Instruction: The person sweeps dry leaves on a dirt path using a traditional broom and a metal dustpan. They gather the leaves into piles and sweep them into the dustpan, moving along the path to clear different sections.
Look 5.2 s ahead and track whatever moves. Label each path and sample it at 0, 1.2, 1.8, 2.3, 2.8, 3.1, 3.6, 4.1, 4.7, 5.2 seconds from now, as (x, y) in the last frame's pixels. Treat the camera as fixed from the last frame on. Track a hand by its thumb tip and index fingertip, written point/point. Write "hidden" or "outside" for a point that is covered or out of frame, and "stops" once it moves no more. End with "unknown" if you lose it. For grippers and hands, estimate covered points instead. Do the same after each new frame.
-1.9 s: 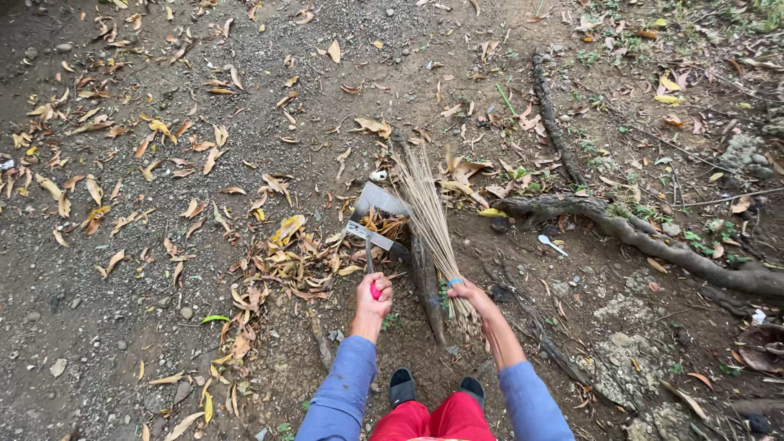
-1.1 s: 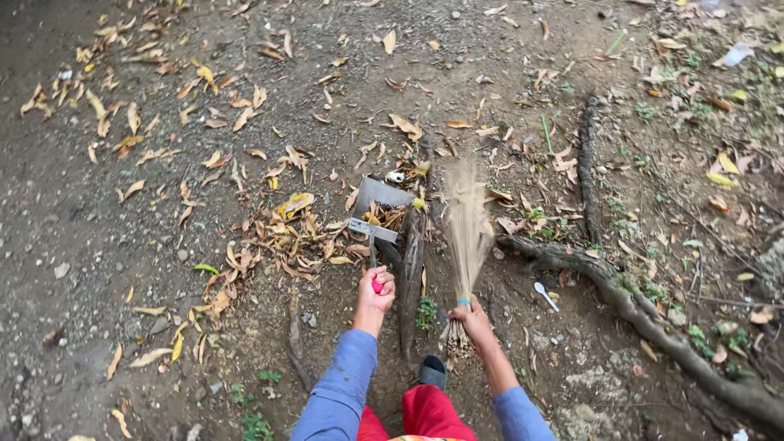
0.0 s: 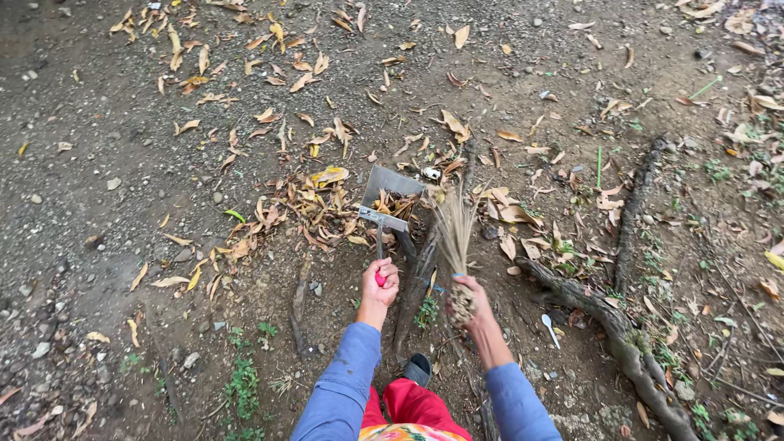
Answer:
stick broom with blue tie: (456, 249) (350, 255) (302, 272) (215, 312) (237, 245) (189, 305) (207, 251) (178, 314) (109, 365) (148, 276)
metal dustpan with pink grip: (391, 201) (191, 289) (142, 331) (119, 340) (106, 337) (106, 335) (93, 367) (54, 392) (0, 403) outside
left hand: (386, 256)/(382, 263) (231, 320)/(231, 330) (189, 351)/(192, 357) (172, 357)/(175, 363) (167, 347)/(171, 354) (164, 345)/(169, 353) (154, 368)/(158, 373) (118, 395)/(121, 399) (67, 411)/(71, 414) (61, 413)/(65, 417)
right hand: (456, 276)/(459, 282) (354, 296)/(357, 297) (310, 284)/(314, 289) (236, 322)/(240, 331) (239, 279)/(241, 282) (213, 309)/(220, 318) (217, 288)/(222, 290) (182, 304)/(191, 307) (129, 366)/(139, 372) (148, 311)/(155, 312)

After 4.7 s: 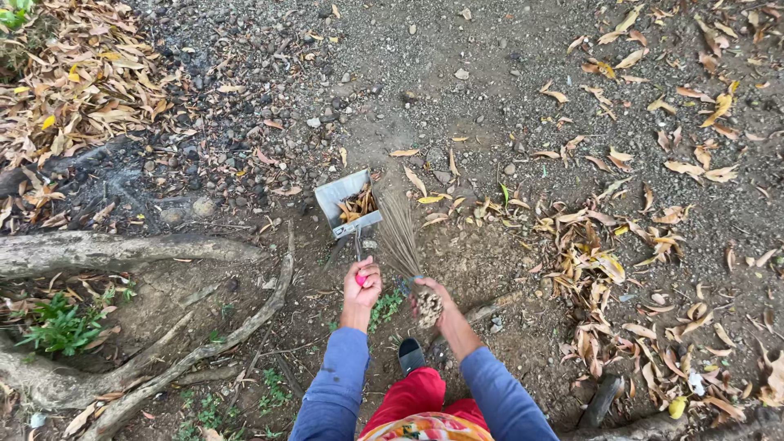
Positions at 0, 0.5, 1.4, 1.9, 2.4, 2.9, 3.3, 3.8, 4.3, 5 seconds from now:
stick broom with blue tie: (408, 257) (500, 239) (457, 187) (464, 164) (455, 150) (490, 158) (555, 184) (567, 169) (656, 204) (583, 148)
metal dustpan with pink grip: (349, 206) (339, 199) (374, 159) (369, 132) (395, 100) (422, 96) (462, 93) (528, 93) (555, 87) (504, 35)
left hand: (365, 258)/(364, 262) (357, 250)/(355, 255) (385, 207)/(388, 207) (381, 177)/(380, 178) (393, 146)/(389, 149) (421, 141)/(418, 144) (455, 135)/(451, 138) (510, 131)/(507, 133) (529, 125)/(526, 127) (490, 74)/(486, 78)
right hand: (419, 278)/(412, 284) (470, 260)/(467, 262) (437, 205)/(439, 211) (458, 169)/(451, 167) (461, 161)/(458, 168) (473, 173)/(469, 178) (566, 192)/(563, 196) (561, 188)/(554, 193) (612, 211)/(607, 214) (584, 154)/(577, 159)

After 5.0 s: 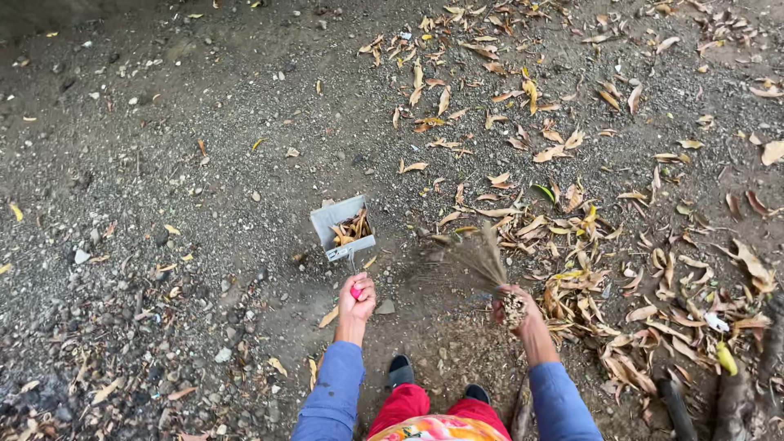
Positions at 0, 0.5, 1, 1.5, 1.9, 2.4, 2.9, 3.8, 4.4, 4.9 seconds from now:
stick broom with blue tie: (491, 272) (380, 267) (422, 232) (462, 232) (491, 205) (521, 201) (439, 177) (385, 147) (414, 119) (465, 90)
metal dustpan with pink grip: (344, 229) (323, 201) (314, 183) (356, 185) (384, 176) (387, 155) (380, 139) (335, 92) (339, 87) (357, 64)
left hand: (360, 270)/(359, 275) (334, 242)/(336, 244) (330, 235)/(326, 242) (358, 226)/(359, 231) (381, 214)/(382, 220) (387, 206)/(385, 212) (378, 184)/(375, 189) (335, 137)/(331, 143) (344, 123)/(340, 129) (363, 103)/(362, 106)
right hand: (498, 279)/(496, 286) (394, 284)/(390, 293) (409, 272)/(408, 275) (473, 239)/(469, 245) (471, 234)/(467, 238) (533, 215)/(526, 216) (447, 198)/(441, 204) (397, 161)/(390, 168) (415, 131)/(413, 136) (457, 100)/(451, 103)

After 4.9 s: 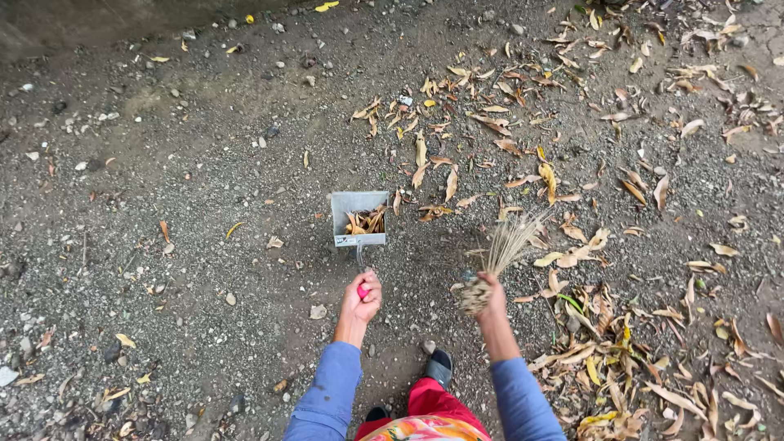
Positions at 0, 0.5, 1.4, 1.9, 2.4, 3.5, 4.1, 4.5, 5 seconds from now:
stick broom with blue tie: (499, 260) (424, 227) (419, 211) (403, 179) (426, 171) (428, 115) (453, 104) (383, 88) (375, 82)
metal dustpan with pink grip: (360, 219) (364, 201) (343, 178) (323, 150) (290, 126) (324, 78) (335, 48) (324, 33) (277, 8)
left hand: (368, 271)/(367, 274) (375, 252)/(371, 259) (350, 238)/(348, 243) (324, 196)/(322, 201) (298, 176)/(293, 184) (326, 119)/(322, 125) (333, 99)/(329, 104) (316, 78)/(312, 84) (280, 58)/(276, 64)
right hand: (488, 271)/(480, 274) (433, 244)/(431, 251) (435, 220)/(432, 226) (394, 202)/(392, 208) (432, 181)/(428, 184) (409, 128)/(406, 132) (455, 113)/(449, 112) (376, 108)/(374, 115) (385, 92)/(382, 96)

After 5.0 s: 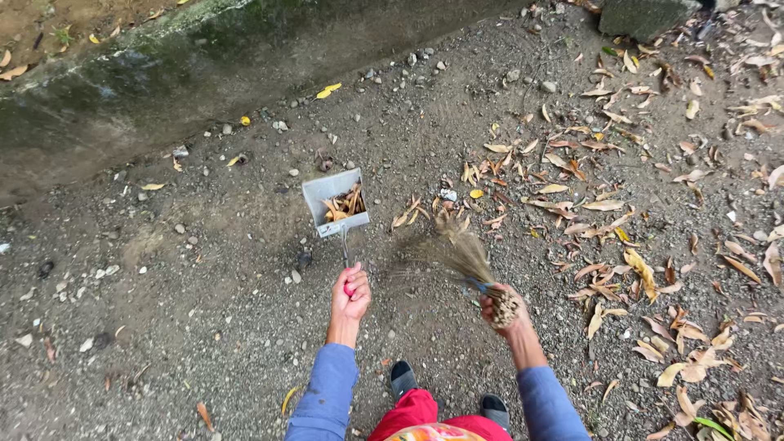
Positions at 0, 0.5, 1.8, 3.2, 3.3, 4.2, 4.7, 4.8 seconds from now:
stick broom with blue tie: (474, 267) (423, 262) (542, 203) (449, 144) (442, 143) (479, 119) (568, 111) (543, 101)
metal dustpan with pink grip: (337, 203) (352, 188) (420, 124) (401, 62) (405, 58) (453, 30) (494, 25) (502, 21)
left hand: (352, 265)/(349, 273) (356, 252)/(358, 252) (424, 190)/(427, 189) (396, 118)/(396, 121) (396, 114)/(397, 116) (439, 89)/(439, 91) (476, 78)/(474, 80) (481, 75)/(481, 77)
right hand: (493, 282)/(489, 287) (432, 283)/(424, 289) (558, 216)/(553, 220) (453, 160)/(448, 166) (457, 157)/(449, 163) (495, 128)/(488, 132) (540, 125)/(536, 130) (532, 118)/(526, 125)

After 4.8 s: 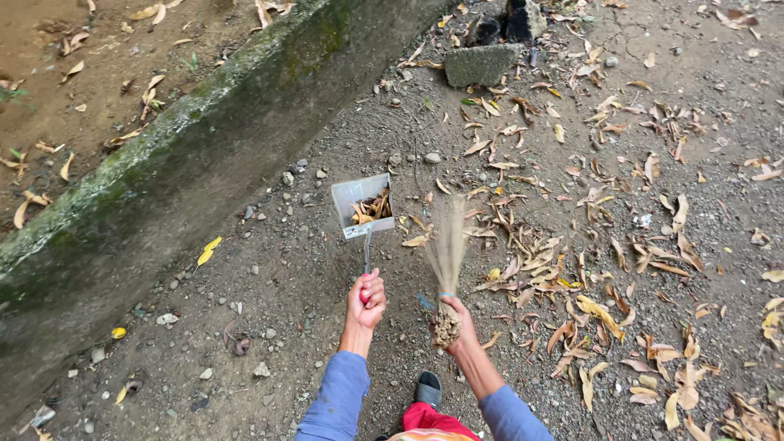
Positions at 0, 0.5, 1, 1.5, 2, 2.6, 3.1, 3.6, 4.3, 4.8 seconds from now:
stick broom with blue tie: (447, 269) (496, 264) (422, 240) (461, 223) (429, 221) (385, 203) (526, 203) (554, 178) (566, 279) (479, 359)
metal dustpan with pink grip: (364, 207) (364, 194) (361, 193) (334, 174) (357, 133) (409, 92) (472, 98) (520, 153) (574, 211) (551, 230)
left hand: (369, 274)/(370, 275) (370, 264)/(373, 262) (347, 235)/(351, 245) (322, 205)/(319, 214) (330, 186)/(320, 194) (367, 163)/(374, 161) (423, 170)/(431, 166) (501, 192)/(504, 200) (519, 215)/(514, 215) (504, 229)/(498, 222)
right hand: (445, 296)/(442, 301) (495, 279)/(492, 284) (431, 265)/(424, 270) (434, 244)/(433, 248) (436, 237)/(430, 240) (399, 211)/(389, 215) (512, 222)/(506, 226) (516, 206)/(513, 206) (510, 270)/(513, 273) (476, 317)/(473, 322)

